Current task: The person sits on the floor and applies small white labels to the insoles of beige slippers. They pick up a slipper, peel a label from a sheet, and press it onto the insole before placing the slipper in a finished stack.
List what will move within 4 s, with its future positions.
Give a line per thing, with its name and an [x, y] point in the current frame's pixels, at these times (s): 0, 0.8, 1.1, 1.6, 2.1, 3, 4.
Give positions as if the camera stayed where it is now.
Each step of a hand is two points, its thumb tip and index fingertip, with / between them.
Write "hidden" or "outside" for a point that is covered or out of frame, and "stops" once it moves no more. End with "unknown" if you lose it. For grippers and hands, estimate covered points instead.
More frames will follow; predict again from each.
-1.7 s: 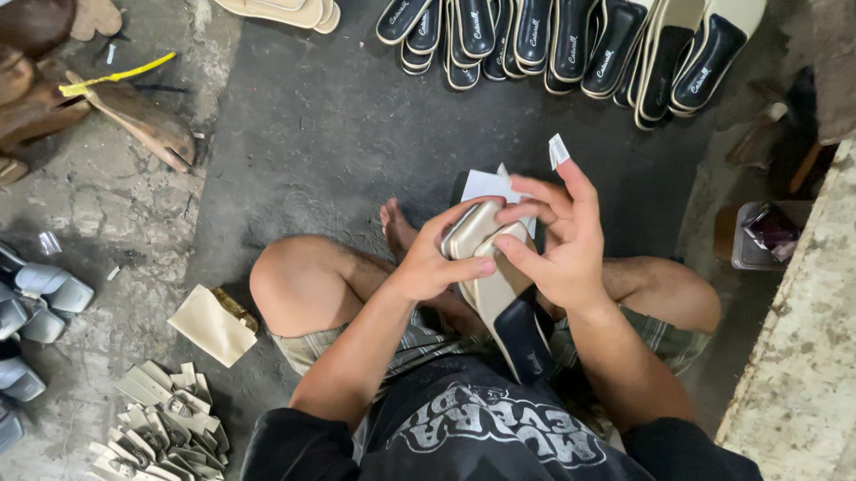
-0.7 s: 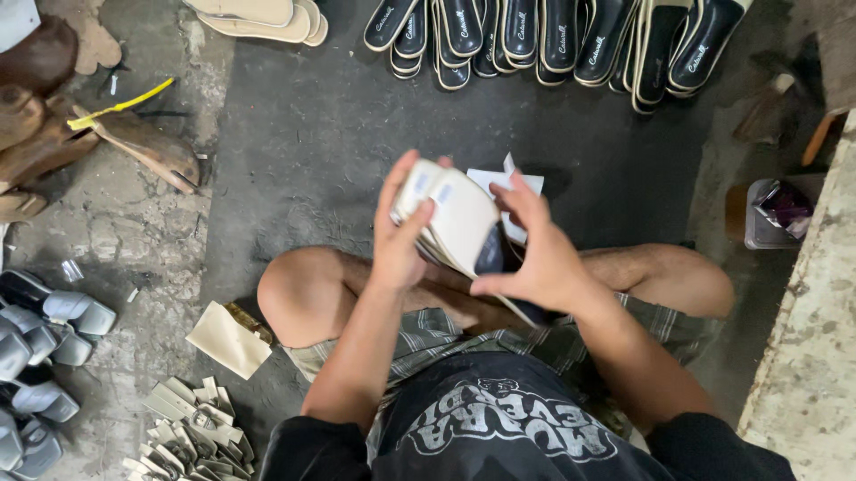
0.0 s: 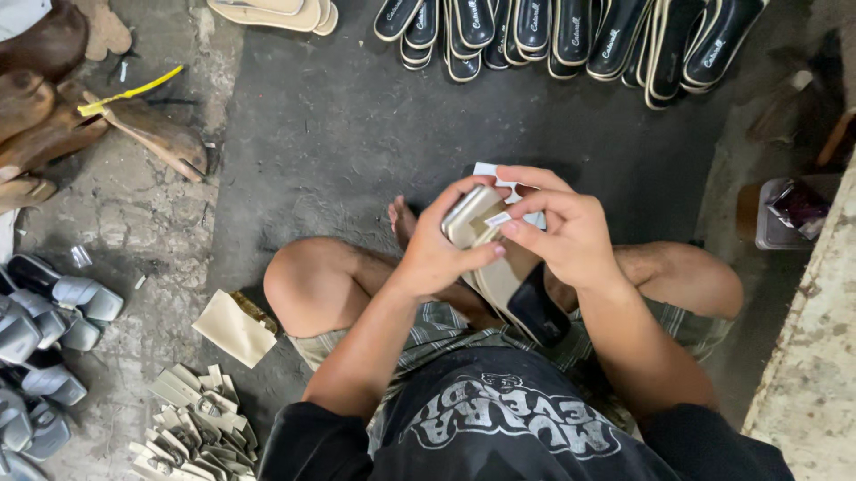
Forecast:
stack of beige and black insoles: [503, 265] [516, 269] [516, 264] [517, 267] [517, 251] [465, 264] outside
left hand: [503, 251]/[493, 181] [520, 264]/[507, 196] [521, 267]/[492, 190] [521, 269]/[497, 199] [549, 290]/[516, 196] [443, 237]/[429, 163] outside
right hand: [508, 229]/[509, 219] [508, 207]/[521, 170] [508, 227]/[509, 209] [493, 232]/[503, 218] [545, 194]/[538, 168] [479, 334]/[488, 247] [522, 176]/[526, 158]

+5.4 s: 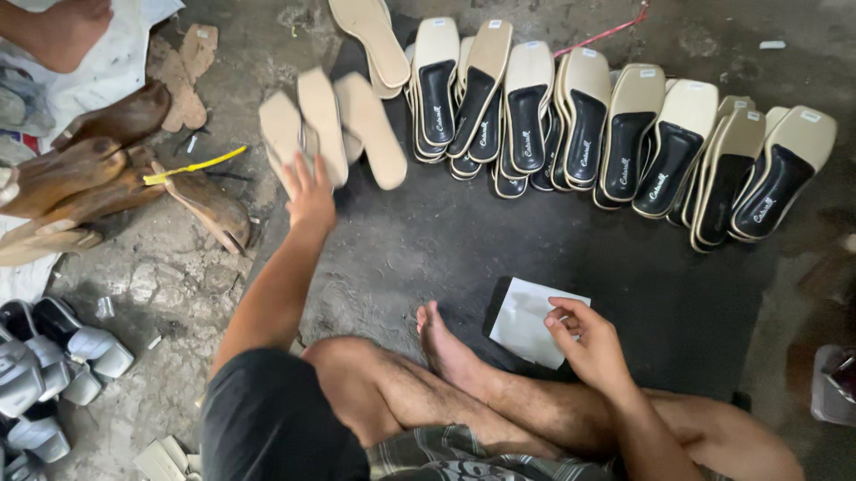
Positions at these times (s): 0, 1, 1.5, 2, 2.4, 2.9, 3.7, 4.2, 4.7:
stack of beige, black and silver insoles: [308, 134] [300, 179] stops
stack of beige insoles with black heels: [370, 43] [316, 136] [325, 97] [356, 126] [334, 94] [346, 15] [381, 252] [382, 278] [382, 278]
white label sheet: [535, 321] [535, 321] [535, 321] [535, 321] [535, 321] [535, 321] [535, 321] [549, 342] [516, 316]
left hand: [324, 196]/[316, 152] [364, 147]/[318, 149] [373, 158]/[331, 134] [392, 169]/[347, 135] [378, 123]/[326, 101] [389, 54]/[348, 22] [361, 303]/[366, 249] [511, 376]/[509, 325] [513, 324]/[510, 281]
right hand: [550, 323]/[549, 303] [538, 329]/[538, 310] [541, 333]/[539, 316] [539, 330]/[539, 311] [530, 324]/[529, 303] [534, 318]/[533, 299] [534, 337]/[533, 316] [595, 343]/[628, 327] [541, 386]/[544, 359]

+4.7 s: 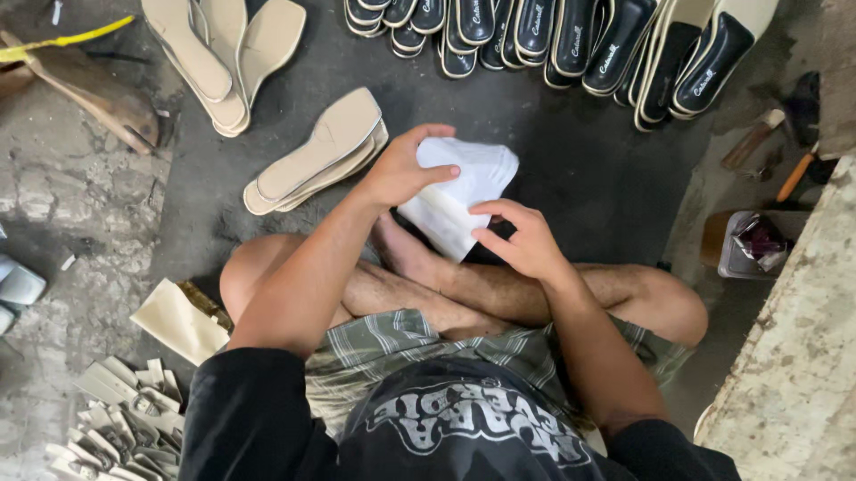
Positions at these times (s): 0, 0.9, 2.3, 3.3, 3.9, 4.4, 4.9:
white label sheet: [457, 191] [448, 159] [441, 224] [451, 231] [452, 246] [427, 262] [424, 242]
left hand: [454, 174]/[450, 135] [504, 218]/[519, 187] [487, 211]/[475, 204] [487, 220]/[475, 212] [487, 225]/[473, 217] [457, 241]/[459, 218] [447, 214]/[434, 165]
right hand: [481, 231]/[483, 206] [517, 193]/[531, 182] [506, 202]/[518, 171] [498, 214]/[528, 152] [498, 219]/[532, 153] [520, 199]/[551, 145] [532, 183]/[551, 156]

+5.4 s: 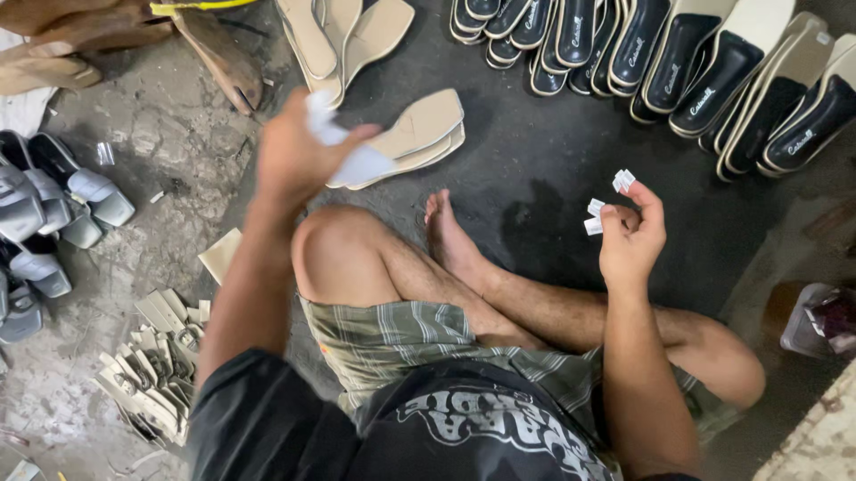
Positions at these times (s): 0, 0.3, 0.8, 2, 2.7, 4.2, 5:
stack of beige, black and silver insoles: [334, 43] [334, 43] [326, 20] [579, 223] [575, 262] [568, 246] [583, 263]
white label sheet: [345, 147] [52, 287] [170, 273] stops
left hand: [361, 140]/[320, 116] [158, 199]/[68, 196] [370, 79]/[294, 24] [577, 236]/[560, 173] [575, 242]/[578, 200] [557, 216]/[562, 165] [569, 259]/[590, 203]
right hand: [605, 208]/[628, 184] [603, 209]/[625, 185] [599, 209]/[629, 181] [604, 208]/[647, 163] [587, 219]/[668, 170] [596, 220]/[667, 181] [601, 206]/[625, 166]

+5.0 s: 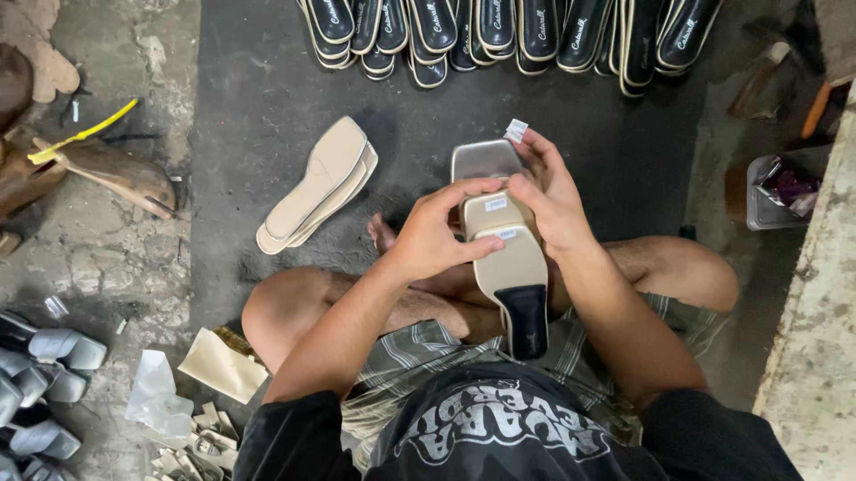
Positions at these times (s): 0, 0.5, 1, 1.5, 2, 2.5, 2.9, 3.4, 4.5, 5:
stack of beige, black and silver insoles: [503, 249] [500, 250] [503, 254] [513, 261] [522, 269] [523, 281] [522, 231] [498, 186] [261, 23] [270, 35]
stack of beige insoles with black heels: [318, 184] [318, 184] [318, 184] [318, 184] [318, 184] [318, 184] [318, 184] [318, 184] [318, 184] [329, 149]
left hand: [498, 244]/[496, 182] [501, 244]/[483, 156] [501, 252]/[482, 157] [511, 259]/[505, 184] [519, 268]/[514, 197] [524, 293]/[504, 229] [537, 284]/[481, 187] [488, 232]/[477, 150] [304, 46]/[212, 5] [373, 175]/[335, 119]
right hand: [511, 180]/[523, 128] [505, 188]/[541, 138] [492, 190]/[531, 137] [527, 167]/[575, 120] [506, 173]/[556, 118] [535, 218]/[548, 168] [541, 177]/[602, 121] [551, 154]/[601, 100] [572, 148]/[606, 110] [566, 147]/[600, 107]

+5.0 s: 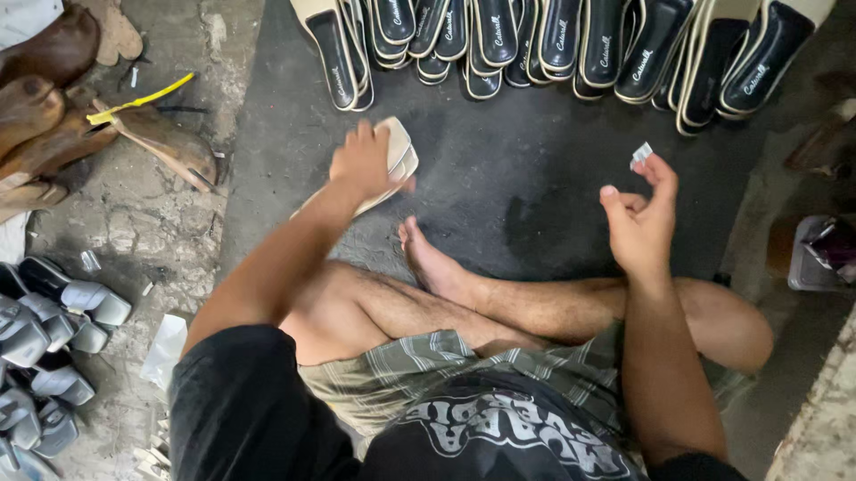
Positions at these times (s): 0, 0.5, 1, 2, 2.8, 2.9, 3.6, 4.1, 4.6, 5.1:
stack of beige insoles with black heels: [374, 167] [413, 158] [568, 245] [564, 309] [535, 250] [531, 253] [521, 252] [553, 301] [562, 313] [572, 324]
left hand: [408, 191]/[379, 131] [400, 159]/[385, 106] [538, 240]/[537, 194] [553, 262]/[554, 199] [517, 241]/[519, 182] [514, 229]/[515, 180] [482, 195]/[486, 145] [520, 257]/[535, 215] [528, 270]/[548, 222] [556, 281]/[566, 205]
right hand: [609, 191]/[650, 156] [597, 197]/[638, 163] [608, 226]/[617, 162] [551, 222]/[610, 181] [503, 277]/[578, 195] [502, 278]/[577, 198] [516, 299]/[565, 204] [552, 240]/[591, 196] [553, 229]/[588, 190] [554, 235]/[554, 225]

